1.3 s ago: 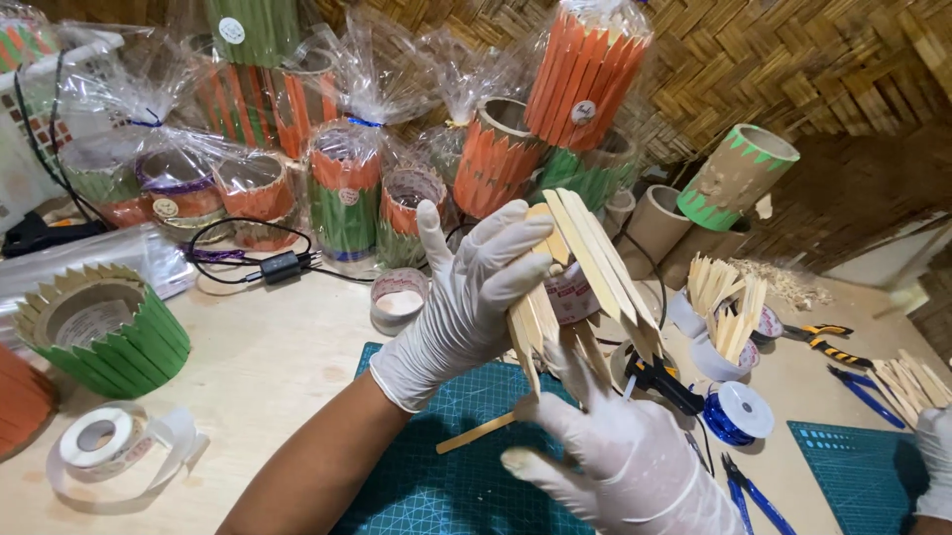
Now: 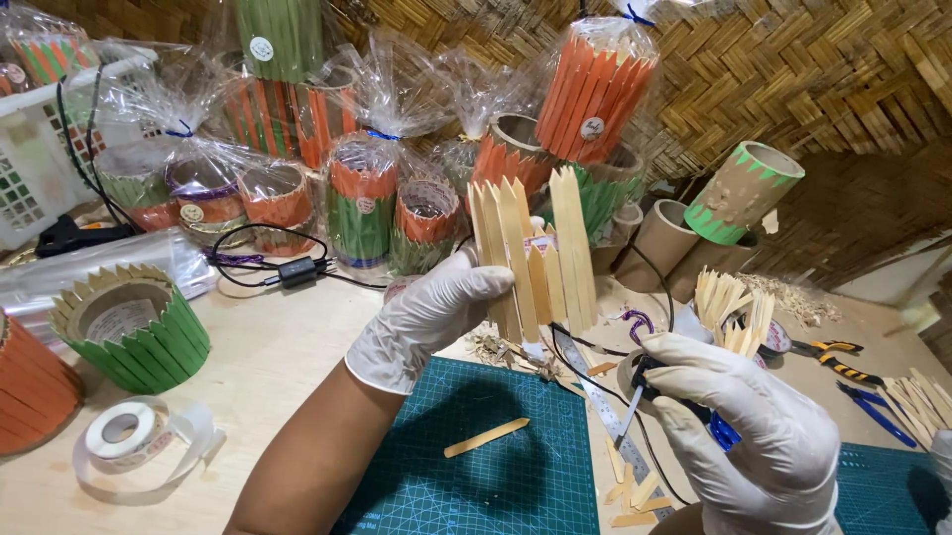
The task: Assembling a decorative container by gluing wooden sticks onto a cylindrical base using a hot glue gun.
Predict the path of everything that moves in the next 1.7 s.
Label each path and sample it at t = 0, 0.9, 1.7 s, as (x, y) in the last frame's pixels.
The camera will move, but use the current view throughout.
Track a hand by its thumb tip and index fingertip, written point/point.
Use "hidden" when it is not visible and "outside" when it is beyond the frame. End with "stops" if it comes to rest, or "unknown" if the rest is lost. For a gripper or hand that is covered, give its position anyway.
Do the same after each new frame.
cylindrical container covered with unpainted wooden sticks: (531, 260) (553, 260) (507, 233)
left hand: (510, 271)/(532, 231) (543, 274)/(509, 220) (459, 247)/(508, 209)
right hand: (667, 407)/(656, 378) (687, 411)/(680, 383) (722, 422)/(708, 390)

